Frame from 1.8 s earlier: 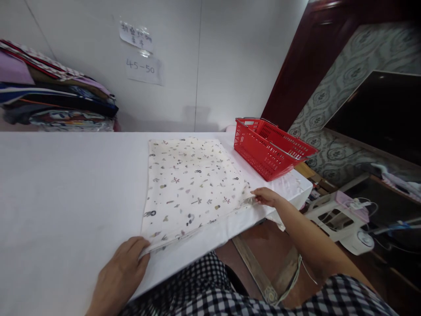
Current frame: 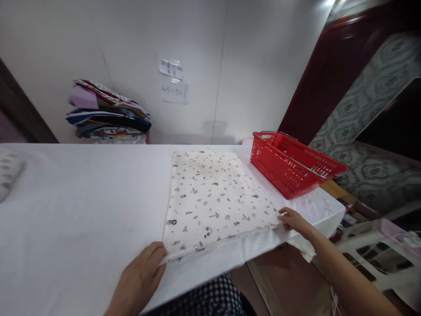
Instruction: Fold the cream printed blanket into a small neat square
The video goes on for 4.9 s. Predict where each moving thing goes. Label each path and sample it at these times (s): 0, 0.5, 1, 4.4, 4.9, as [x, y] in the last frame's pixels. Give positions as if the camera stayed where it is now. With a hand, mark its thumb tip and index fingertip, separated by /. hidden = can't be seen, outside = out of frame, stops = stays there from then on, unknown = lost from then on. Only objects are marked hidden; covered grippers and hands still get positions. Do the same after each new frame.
cream printed blanket: [212, 192] [215, 200] [215, 201] [214, 195] [212, 189]
right hand: [277, 218]/[277, 216] [279, 229]/[277, 226] [265, 212]/[262, 206] [241, 169]/[244, 166] [246, 177]/[250, 173]

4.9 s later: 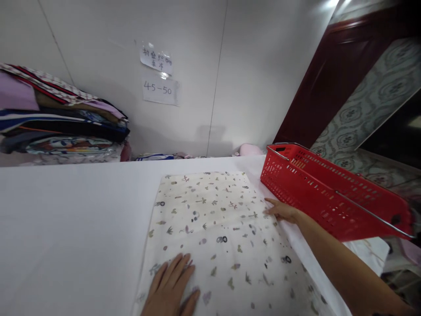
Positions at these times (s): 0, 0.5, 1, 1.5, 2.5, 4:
cream printed blanket: [218, 235] [223, 247] [226, 263] [229, 268] outside outside
left hand: [193, 294]/[196, 268] [195, 290]/[196, 265] outside outside unknown
right hand: [264, 212]/[265, 199] [294, 258]/[285, 234] [314, 300]/[305, 266] [312, 298]/[307, 280] unknown

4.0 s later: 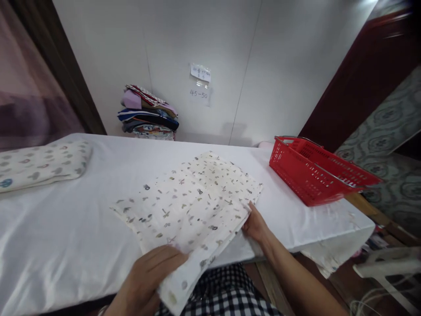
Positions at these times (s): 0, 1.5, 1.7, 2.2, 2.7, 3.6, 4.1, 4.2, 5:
cream printed blanket: [194, 206] [197, 123] [202, 144] [206, 188] [207, 192] [203, 192] stops
left hand: [170, 279]/[187, 260] [121, 93]/[121, 93] [134, 135]/[134, 133] [129, 218]/[138, 214] [114, 235]/[131, 220] [169, 226]/[171, 222] [176, 220]/[179, 221] [176, 219]/[177, 221] [184, 221]/[186, 223]
right hand: [248, 202]/[237, 205] [275, 107]/[278, 105] [271, 139]/[272, 136] [270, 212]/[269, 207] [267, 216]/[267, 211] [204, 218]/[201, 218] [206, 217]/[201, 214] [206, 217]/[201, 213] [203, 219]/[200, 215]

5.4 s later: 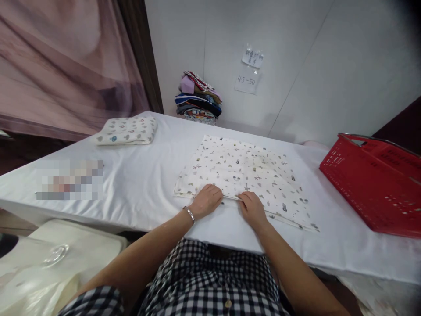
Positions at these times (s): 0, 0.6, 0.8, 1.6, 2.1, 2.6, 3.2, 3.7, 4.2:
left hand: [222, 198]/[222, 199] [221, 204]/[222, 202] [220, 202]/[221, 199] [221, 198]/[221, 197] [218, 190]/[221, 191] [215, 194]/[218, 195] [216, 194]/[221, 190] [228, 202]/[230, 194] [240, 201]/[242, 197]
right hand: [241, 201]/[236, 196] [242, 206]/[236, 203] [241, 208]/[236, 203] [242, 204]/[239, 199] [262, 203]/[257, 198] [267, 211]/[262, 204] [290, 218]/[286, 211] [277, 215]/[272, 207] [273, 210]/[267, 204]

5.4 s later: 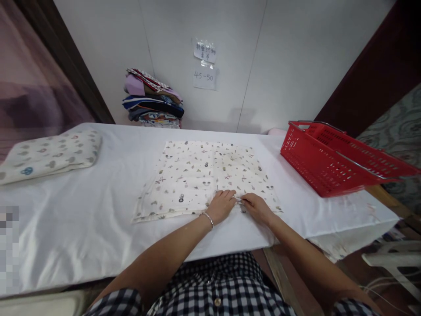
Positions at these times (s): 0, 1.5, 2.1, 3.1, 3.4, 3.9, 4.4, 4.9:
left hand: [233, 203]/[234, 203] [229, 212]/[231, 211] [223, 206]/[231, 200] [223, 204]/[229, 200] [226, 213]/[230, 206] [215, 209]/[220, 206] [214, 200]/[219, 199] [215, 206]/[218, 204]
right hand: [243, 201]/[239, 201] [248, 215]/[242, 211] [246, 213]/[241, 208] [248, 207]/[243, 202] [252, 207]/[245, 202] [252, 208]/[246, 203] [254, 203]/[248, 199] [253, 208]/[248, 205]

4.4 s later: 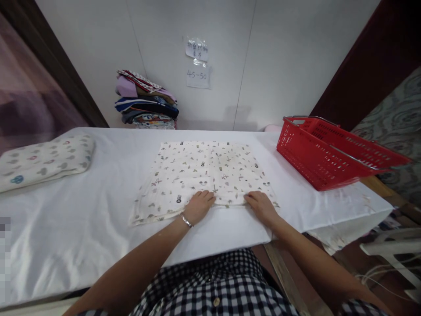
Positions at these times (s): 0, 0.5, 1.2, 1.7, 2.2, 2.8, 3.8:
cream printed blanket: [205, 174] [205, 174] [205, 172] [206, 169] [206, 176] [209, 177] [211, 181]
left hand: [212, 199]/[216, 198] [212, 205]/[216, 202] [205, 200]/[212, 199] [204, 197]/[210, 195] [207, 206]/[213, 206] [204, 209]/[212, 201] [183, 210]/[188, 205]
right hand: [251, 200]/[245, 197] [251, 205]/[245, 202] [266, 205]/[259, 198] [271, 196]/[264, 193] [273, 204]/[267, 205] [257, 208]/[248, 204] [219, 211]/[211, 207]

